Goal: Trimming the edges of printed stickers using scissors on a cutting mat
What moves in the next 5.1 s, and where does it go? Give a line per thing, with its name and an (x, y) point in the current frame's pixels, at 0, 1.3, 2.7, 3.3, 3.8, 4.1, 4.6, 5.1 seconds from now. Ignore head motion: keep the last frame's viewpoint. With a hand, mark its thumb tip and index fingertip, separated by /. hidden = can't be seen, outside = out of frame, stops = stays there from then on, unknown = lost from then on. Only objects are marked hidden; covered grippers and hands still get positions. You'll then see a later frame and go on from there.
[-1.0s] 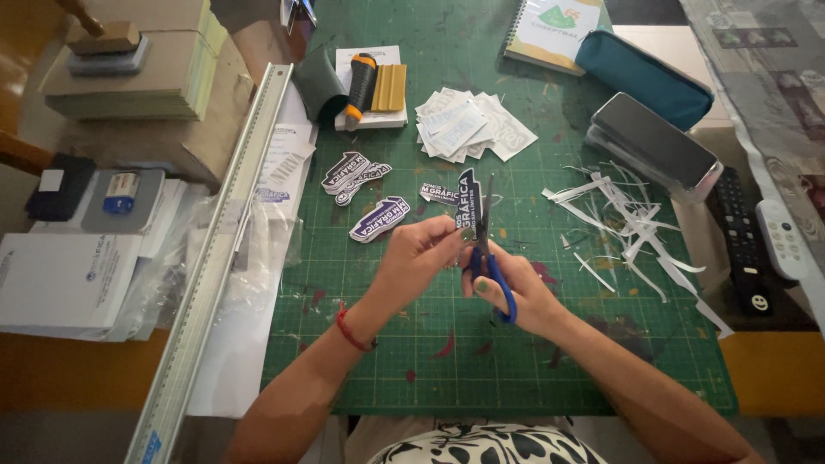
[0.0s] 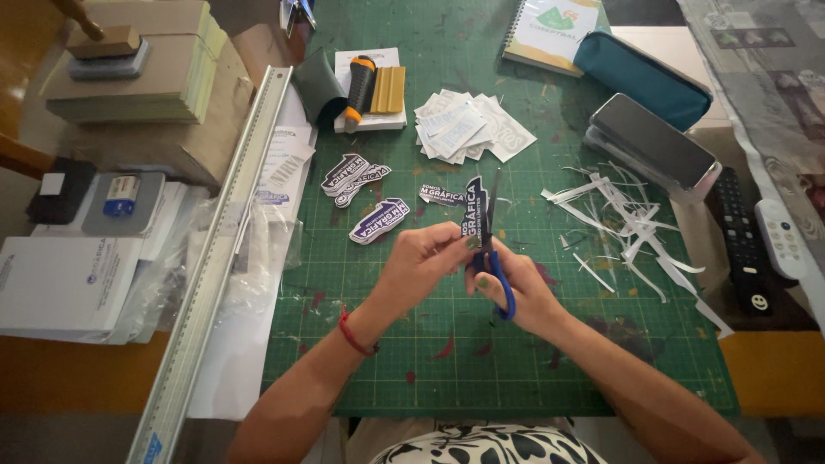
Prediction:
blue-handled scissors: (489, 254) (495, 250) (476, 260) (473, 263) (471, 263) (470, 263) (472, 263) (467, 268)
dark printed sticker with white lettering: (472, 214) (478, 221) (454, 242) (436, 243) (437, 245) (440, 246) (441, 247) (431, 249)
left hand: (473, 243)/(468, 261) (474, 248)/(469, 265) (458, 227)/(461, 238) (443, 232)/(449, 241) (443, 232)/(448, 240) (445, 234)/(450, 243) (448, 234)/(452, 242) (439, 239)/(440, 248)
right hand: (464, 275)/(466, 272) (473, 270)/(475, 274) (456, 290)/(460, 277) (460, 296)/(468, 293) (459, 297)/(466, 294) (460, 296)/(460, 289) (458, 296)/(460, 290) (457, 307)/(470, 302)

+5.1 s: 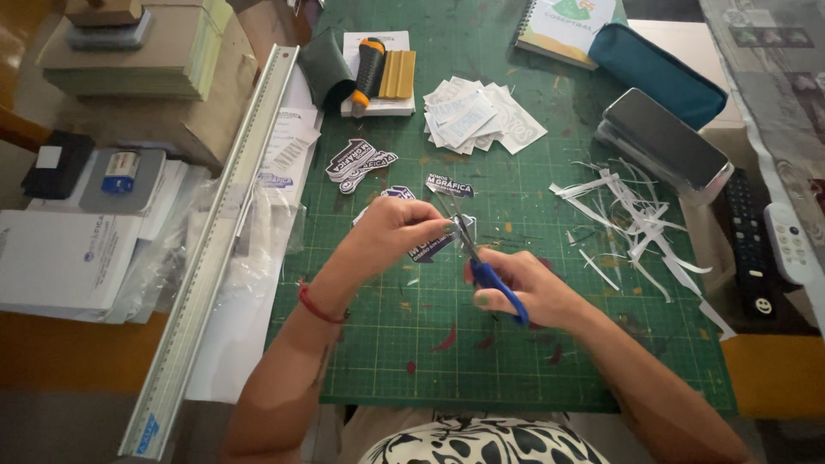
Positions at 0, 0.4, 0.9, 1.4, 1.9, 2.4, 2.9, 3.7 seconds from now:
blue-handled scissors: (474, 260) (475, 261) (475, 261) (494, 257) (495, 256) (495, 255) (497, 254) (550, 246)
dark printed sticker with white lettering: (438, 240) (436, 239) (437, 241) (474, 247) (479, 246) (481, 247) (483, 248) (435, 211)
left hand: (447, 230)/(447, 239) (446, 230)/(443, 241) (449, 230)/(448, 242) (467, 233)/(466, 247) (473, 233)/(465, 254) (473, 234)/(462, 256) (474, 237)/(466, 256) (441, 203)/(456, 202)
right hand: (463, 300)/(475, 295) (464, 303)/(478, 298) (466, 300)/(474, 295) (476, 289)/(464, 276) (476, 287)/(467, 277) (472, 285)/(469, 276) (472, 283)/(470, 276) (534, 283)/(501, 248)

